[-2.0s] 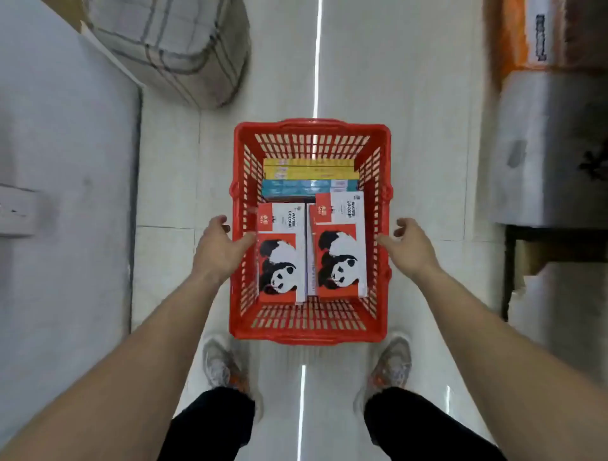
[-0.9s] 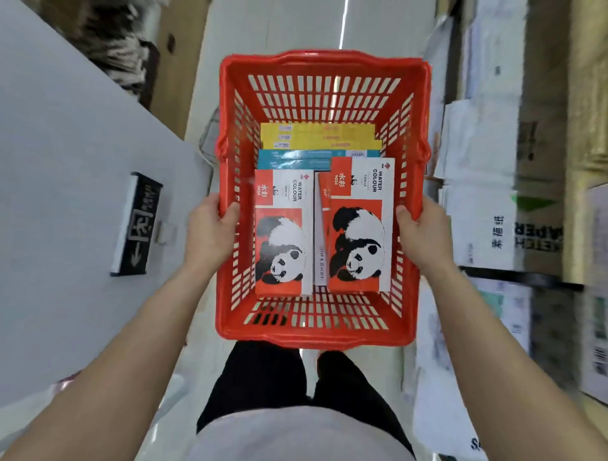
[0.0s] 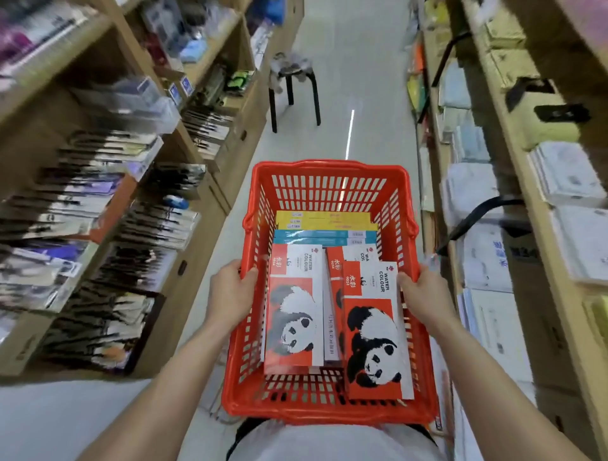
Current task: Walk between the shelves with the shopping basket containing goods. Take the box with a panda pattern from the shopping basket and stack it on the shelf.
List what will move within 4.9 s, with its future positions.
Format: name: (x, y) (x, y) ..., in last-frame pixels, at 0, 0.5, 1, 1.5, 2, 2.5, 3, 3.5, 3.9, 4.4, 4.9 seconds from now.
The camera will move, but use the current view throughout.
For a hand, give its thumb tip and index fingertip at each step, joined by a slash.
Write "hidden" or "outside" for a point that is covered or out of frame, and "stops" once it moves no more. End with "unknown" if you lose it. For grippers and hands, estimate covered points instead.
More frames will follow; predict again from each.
red plastic shopping basket: (331, 288) (320, 121) (301, 42) (287, 8) (287, 15) (291, 31) stops
red and white panda watercolor boxes: (374, 328) (351, 132) (323, 45) (305, 9) (299, 17) (302, 30) (303, 33) (303, 32) (289, 14) (260, 13) (260, 13)
red and white panda watercolor boxes: (295, 304) (297, 110) (281, 22) outside outside (281, 9) outside outside outside (277, 15) (275, 12)
stack of yellow-pink and blue paint boxes: (325, 224) (314, 87) (297, 22) outside (287, 5) (293, 19) stops
left hand: (252, 269)/(256, 275) (267, 108)/(272, 112) (261, 28)/(265, 31) outside/(258, 2) (262, 7)/(263, 9) (268, 23)/(267, 26) (299, 22)/(295, 27) (303, 22)/(295, 30) (288, 5)/(283, 12) (259, 9)/(256, 10) (257, 6)/(256, 12)
right hand: (395, 269)/(395, 277) (362, 95)/(361, 98) (334, 24)/(332, 23) outside (308, 7)/(307, 10) (312, 20)/(311, 23) (307, 27)/(309, 26) (307, 26)/(310, 26) (309, 7)/(313, 8) (280, 30)/(283, 33) (278, 27)/(279, 30)

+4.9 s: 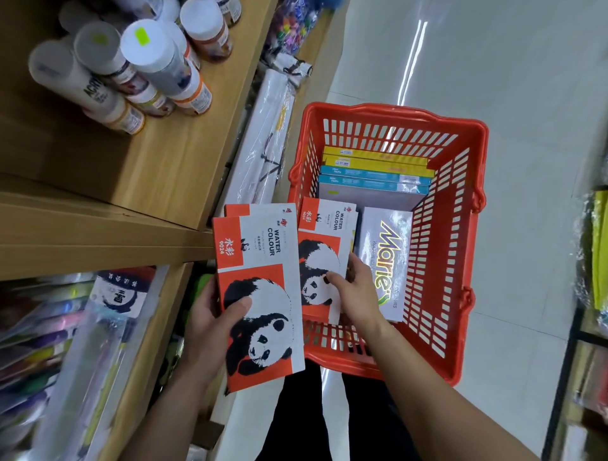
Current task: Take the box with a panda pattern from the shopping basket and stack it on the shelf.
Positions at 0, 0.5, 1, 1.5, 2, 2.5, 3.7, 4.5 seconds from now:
red and white panda watercolor boxes: (259, 298) (271, 296) (273, 295) (265, 369) hidden hidden hidden hidden
red and white panda watercolor boxes: (323, 261) (325, 261) (326, 261) (416, 297) hidden hidden hidden hidden
left hand: (249, 301)/(244, 276) (260, 300)/(258, 274) (263, 299)/(259, 272) (252, 348)/(248, 301) unknown
right hand: (327, 274)/(329, 256) (324, 274)/(329, 259) (318, 273)/(340, 251) (401, 296)/(428, 251) unknown

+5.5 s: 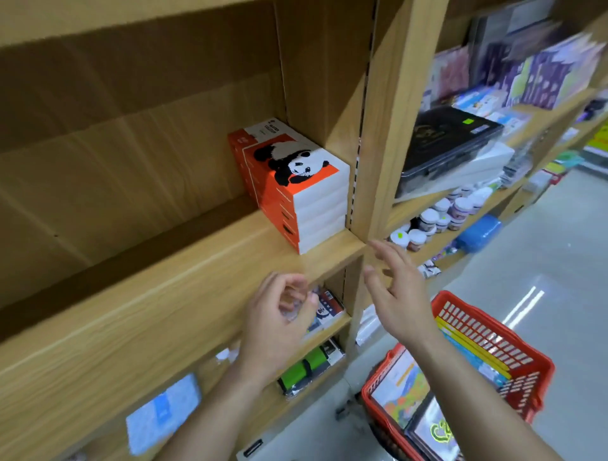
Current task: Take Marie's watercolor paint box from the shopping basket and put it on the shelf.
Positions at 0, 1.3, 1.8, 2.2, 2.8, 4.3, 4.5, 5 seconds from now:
stack of Marie's watercolor boxes: (445, 428) (444, 417) (441, 409) (448, 406) (452, 389) (216, 265) (214, 262) (240, 210)
left hand: (314, 297)/(312, 285) (431, 410)/(440, 395) (425, 401)/(435, 391) (441, 386)/(445, 380) (449, 380)/(448, 374) (191, 302)/(193, 277) (195, 312)/(195, 280) (239, 233)/(232, 220)
right hand: (366, 264)/(364, 241) (445, 418)/(452, 413) (444, 401)/(459, 410) (452, 400)/(469, 402) (462, 388)/(474, 378) (230, 242)/(231, 247) (243, 300)/(243, 274) (296, 276)/(295, 256)

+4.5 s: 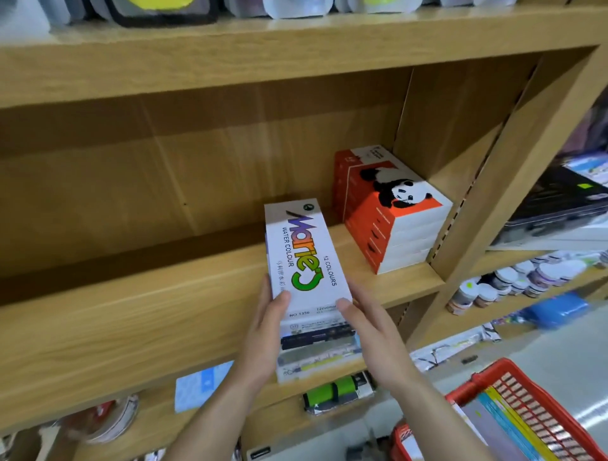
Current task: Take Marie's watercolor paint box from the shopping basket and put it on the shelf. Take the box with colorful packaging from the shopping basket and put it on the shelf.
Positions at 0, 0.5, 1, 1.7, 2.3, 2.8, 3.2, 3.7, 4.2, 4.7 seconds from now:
stack of Marie's watercolor boxes: (305, 259) (333, 219) (333, 218) (335, 231) stops
stack of white boxes with colorful artwork: (445, 438) (445, 438) (445, 438) (445, 438) (444, 443) (448, 440) (456, 448) outside outside (495, 424)
left hand: (288, 296)/(287, 269) (337, 239)/(327, 227) (344, 270)/(319, 237) (465, 447)/(457, 419) (441, 416)/(444, 388) (439, 415)/(442, 391) (444, 419)/(444, 392) (436, 428)/(432, 390) (473, 425)/(466, 406) (484, 408)/(463, 365)
right hand: (336, 298)/(333, 276) (375, 292)/(376, 273) (372, 286)/(376, 261) outside (440, 453)/outside (450, 433)/(453, 444) (455, 443)/(470, 449) outside outside/(535, 457) (500, 409)/(494, 387)

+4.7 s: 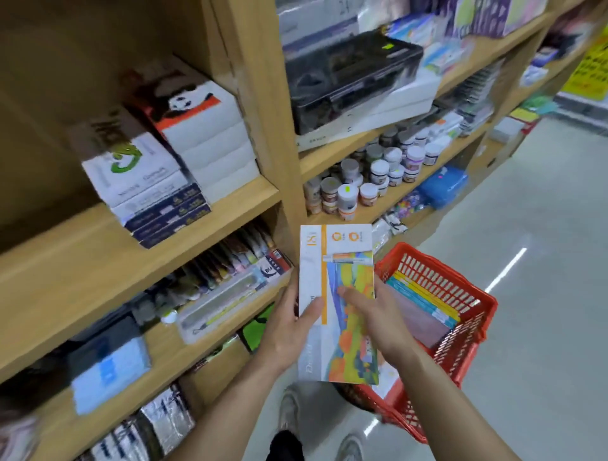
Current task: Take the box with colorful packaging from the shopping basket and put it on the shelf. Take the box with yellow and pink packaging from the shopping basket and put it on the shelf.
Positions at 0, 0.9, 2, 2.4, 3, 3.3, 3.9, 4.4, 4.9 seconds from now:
red plastic shopping basket: (415, 337) (415, 337) (415, 337) (415, 337) (400, 332) (393, 348) (389, 367) stops
stack of white boxes with colorful artwork: (337, 303) (6, 262) (60, 209) (97, 232) stops
stack of yellow-pink and blue paint boxes: (425, 298) (425, 298) (425, 298) (425, 298) (425, 298) (425, 298) (425, 298) (394, 330) (393, 335)
left hand: (322, 294)/(310, 263) outside (73, 276)/(38, 252) (247, 345)/(245, 325) (329, 329)/(329, 312) (312, 352)/(313, 346) (355, 345)/(354, 331) (365, 354)/(359, 343) (367, 360)/(356, 349)
right hand: (339, 289)/(337, 272) outside (174, 288)/(189, 268) (355, 327)/(363, 320) (372, 398)/(366, 403) (367, 423)/(360, 434) (399, 356)/(409, 350) (408, 324)/(424, 317) (409, 318)/(414, 325)

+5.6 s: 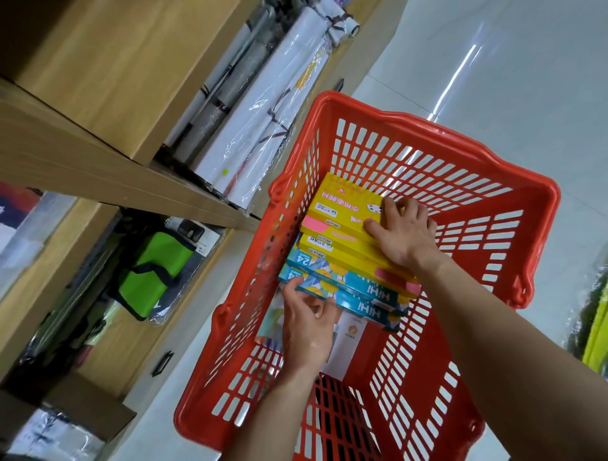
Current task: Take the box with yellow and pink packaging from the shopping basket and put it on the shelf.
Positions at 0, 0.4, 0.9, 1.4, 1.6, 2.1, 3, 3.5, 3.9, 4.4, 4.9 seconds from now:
stack of yellow-pink and blue paint boxes: (357, 236) (355, 241) (353, 258) (353, 303) (359, 309) (363, 341) hidden hidden hidden hidden hidden
left hand: (329, 296)/(303, 278) (330, 301)/(302, 279) (341, 300)/(284, 285) (340, 292)/(284, 275) (342, 300)/(285, 274) (340, 318)/(290, 276) unknown
right hand: (368, 219)/(384, 204) (358, 226)/(382, 210) (343, 252)/(364, 242) (350, 283)/(352, 271) (355, 284)/(360, 267) (359, 294)/(371, 277) unknown

